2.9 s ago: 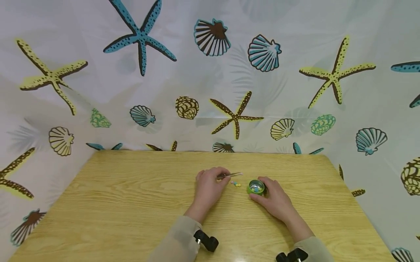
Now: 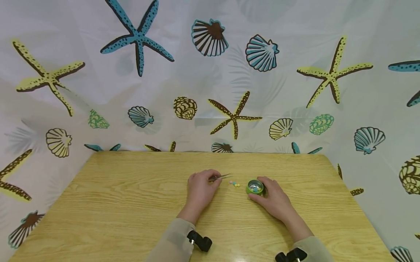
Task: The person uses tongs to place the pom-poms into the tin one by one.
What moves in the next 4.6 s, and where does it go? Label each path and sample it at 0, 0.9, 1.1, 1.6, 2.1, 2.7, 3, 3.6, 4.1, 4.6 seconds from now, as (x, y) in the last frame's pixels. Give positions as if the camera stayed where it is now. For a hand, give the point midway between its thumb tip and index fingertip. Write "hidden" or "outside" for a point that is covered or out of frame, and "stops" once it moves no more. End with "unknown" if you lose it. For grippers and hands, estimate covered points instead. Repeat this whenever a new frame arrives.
metal tweezers: (220, 178) (220, 182) (220, 182) (219, 182) (218, 179) (224, 176) (230, 175) (239, 182) (240, 185) (237, 185)
pink pom-pom: (231, 183) (231, 183) (231, 183) (231, 182) (229, 179) (237, 174) (243, 174) (252, 182) (253, 186) hidden
left hand: (210, 173) (209, 177) (209, 178) (209, 177) (209, 175) (213, 171) (219, 171) (227, 177) (226, 180) (225, 180)

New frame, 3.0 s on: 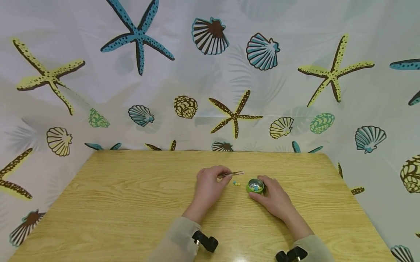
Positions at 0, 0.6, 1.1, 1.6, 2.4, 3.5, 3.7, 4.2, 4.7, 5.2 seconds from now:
metal tweezers: (230, 174) (239, 181) (240, 183) (238, 184) (224, 177) (222, 181) (222, 181) (221, 181) (220, 178) (228, 176)
pink pom-pom: (243, 172) (252, 181) (253, 185) hidden hidden hidden hidden hidden hidden hidden
blue pom-pom: (234, 183) (234, 183) (234, 183) (234, 183) (234, 183) (234, 183) (234, 183) (233, 182) (232, 179) (241, 175)
left hand: (219, 170) (227, 176) (227, 179) (225, 179) (213, 172) (211, 177) (211, 177) (210, 177) (210, 175) (218, 171)

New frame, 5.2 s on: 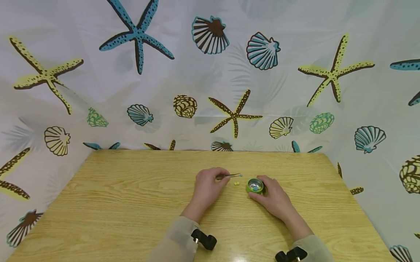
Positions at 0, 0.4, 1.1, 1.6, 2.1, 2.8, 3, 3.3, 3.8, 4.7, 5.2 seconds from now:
metal tweezers: (228, 176) (238, 180) (239, 183) (236, 182) (229, 178) (223, 181) (223, 182) (223, 183) (223, 182) (223, 177) (234, 177)
blue pom-pom: (241, 175) (251, 179) (253, 185) hidden hidden hidden hidden hidden hidden hidden hidden
yellow pom-pom: (236, 183) (236, 183) (236, 183) (236, 183) (236, 183) (236, 183) (236, 183) (236, 183) (235, 184) (236, 177) (247, 176)
left hand: (217, 171) (226, 175) (226, 178) (225, 177) (218, 174) (212, 177) (212, 178) (212, 179) (212, 178) (213, 173) (222, 173)

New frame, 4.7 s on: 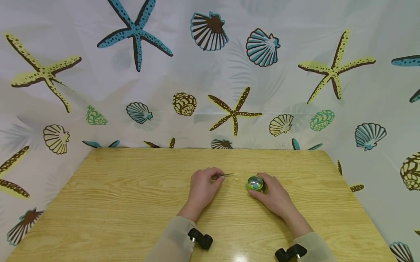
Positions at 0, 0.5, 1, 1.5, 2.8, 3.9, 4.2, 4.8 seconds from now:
metal tweezers: (223, 175) (233, 175) (240, 179) (240, 181) (228, 174) (225, 178) stops
yellow pom-pom: (236, 175) (247, 174) (253, 179) (254, 183) hidden hidden hidden hidden
left hand: (212, 171) (222, 170) (228, 175) (228, 176) (217, 170) (214, 174) stops

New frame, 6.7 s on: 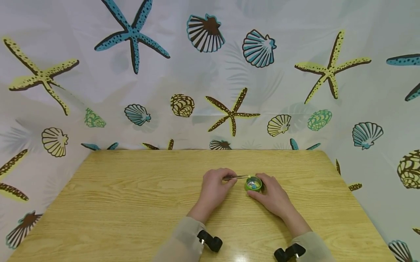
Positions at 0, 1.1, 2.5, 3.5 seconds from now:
metal tweezers: (236, 178) (238, 182) (220, 172) (222, 174)
left hand: (224, 173) (225, 177) (209, 168) (209, 171)

